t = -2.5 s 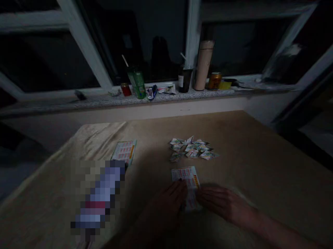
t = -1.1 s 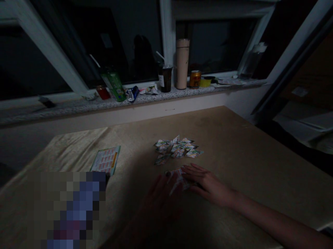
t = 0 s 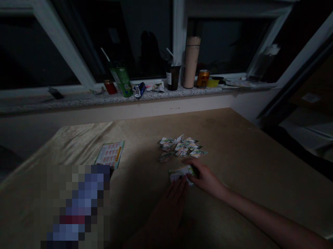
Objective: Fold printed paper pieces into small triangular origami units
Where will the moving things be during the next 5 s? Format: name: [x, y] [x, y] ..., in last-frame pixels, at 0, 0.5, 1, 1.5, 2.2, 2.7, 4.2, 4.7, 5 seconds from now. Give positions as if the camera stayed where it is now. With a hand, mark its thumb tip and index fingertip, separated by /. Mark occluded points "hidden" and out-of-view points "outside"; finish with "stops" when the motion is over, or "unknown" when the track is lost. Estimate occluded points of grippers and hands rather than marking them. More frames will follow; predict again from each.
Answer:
right hand: [190, 174]/[184, 163] [186, 172]/[183, 168] [185, 173]/[183, 171] [184, 174]/[183, 171] [185, 174]/[185, 171] [184, 174]/[183, 172] [202, 219]/[191, 186] [200, 217]/[189, 186] [200, 216]/[188, 190]

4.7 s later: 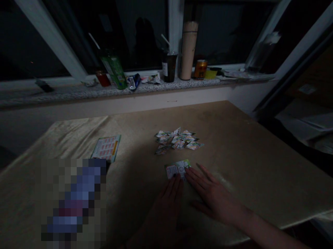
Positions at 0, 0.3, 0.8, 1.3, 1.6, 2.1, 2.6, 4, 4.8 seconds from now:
left hand: [193, 230]/[184, 182] [192, 228]/[185, 183] [185, 222]/[179, 185] [183, 220]/[175, 186] [177, 217]/[171, 188] [180, 218]/[174, 189] [185, 217]/[175, 188] [174, 190]/[171, 169] [174, 189]/[172, 165]
right hand: [195, 204]/[184, 177] [194, 203]/[183, 181] [188, 208]/[178, 183] [184, 206]/[175, 184] [182, 207]/[174, 187] [181, 208]/[172, 187] [184, 202]/[175, 185] [191, 210]/[178, 195] [185, 195]/[173, 169]

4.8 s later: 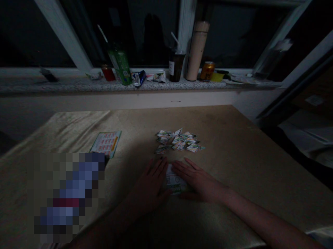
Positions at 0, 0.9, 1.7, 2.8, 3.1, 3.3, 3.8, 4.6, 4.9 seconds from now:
printed paper sheet: [175, 179] [176, 176] [174, 170] stops
left hand: [171, 191]/[171, 166] [170, 189]/[177, 173] [168, 196]/[172, 168] [178, 207]/[177, 176] [178, 207]/[176, 174] [179, 207]/[177, 174] [178, 209]/[176, 175] [178, 206]/[177, 175] [179, 216]/[178, 181]
right hand: [183, 198]/[172, 170] [182, 192]/[173, 183] [176, 166]/[177, 167] [175, 165]/[174, 164] [175, 164]/[174, 164] [175, 165]/[174, 164] [175, 165]/[174, 164] [183, 194]/[176, 177] [182, 194]/[175, 175]

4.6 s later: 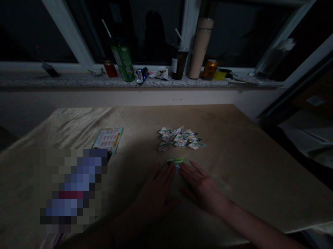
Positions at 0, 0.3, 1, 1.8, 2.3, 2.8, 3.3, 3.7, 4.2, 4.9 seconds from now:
left hand: [180, 201]/[178, 171] [180, 211]/[180, 177] [182, 212]/[174, 175] [178, 210]/[173, 175] [178, 208]/[175, 174] [177, 211]/[174, 174] [177, 211]/[175, 175] [171, 183]/[175, 166] [170, 185]/[173, 166] [171, 194]/[181, 177]
right hand: [185, 190]/[178, 173] [184, 190]/[177, 171] [183, 192]/[174, 174] [183, 191]/[174, 174] [187, 183]/[180, 173] [191, 179]/[183, 173] [191, 179]/[183, 174] [190, 180]/[183, 175] [182, 172]/[170, 157] [180, 173]/[172, 166]

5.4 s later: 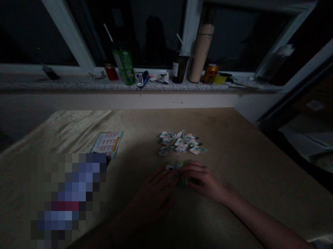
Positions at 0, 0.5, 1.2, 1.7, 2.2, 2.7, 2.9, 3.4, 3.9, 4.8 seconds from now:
printed paper sheet: [177, 174] [177, 173] [172, 173] [171, 170] [170, 169] [171, 171] [170, 171] [170, 171] [170, 171] [174, 171]
left hand: [170, 196]/[181, 180] [174, 204]/[180, 179] [176, 219]/[179, 179] [173, 210]/[177, 178] [175, 210]/[177, 179] [175, 211]/[177, 179] [175, 211]/[177, 179] [176, 212]/[177, 179] [179, 218]/[178, 179] [177, 220]/[177, 182]
right hand: [187, 181]/[180, 180] [191, 187]/[183, 180] [186, 182]/[180, 178] [177, 170]/[180, 168] [175, 169]/[178, 167] [177, 165]/[179, 167] [178, 165]/[178, 166] [177, 165]/[178, 166] [177, 166]/[177, 165] [184, 191]/[174, 179]

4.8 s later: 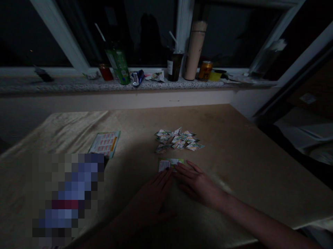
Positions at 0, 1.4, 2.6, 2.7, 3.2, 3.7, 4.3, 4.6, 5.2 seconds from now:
right hand: [181, 186]/[172, 175] [187, 172]/[180, 168] [186, 176]/[179, 167] [187, 175]/[180, 166] [187, 174]/[181, 165] [186, 177]/[180, 170] [180, 182]/[174, 174] [178, 175]/[175, 173] [178, 178]/[175, 177]

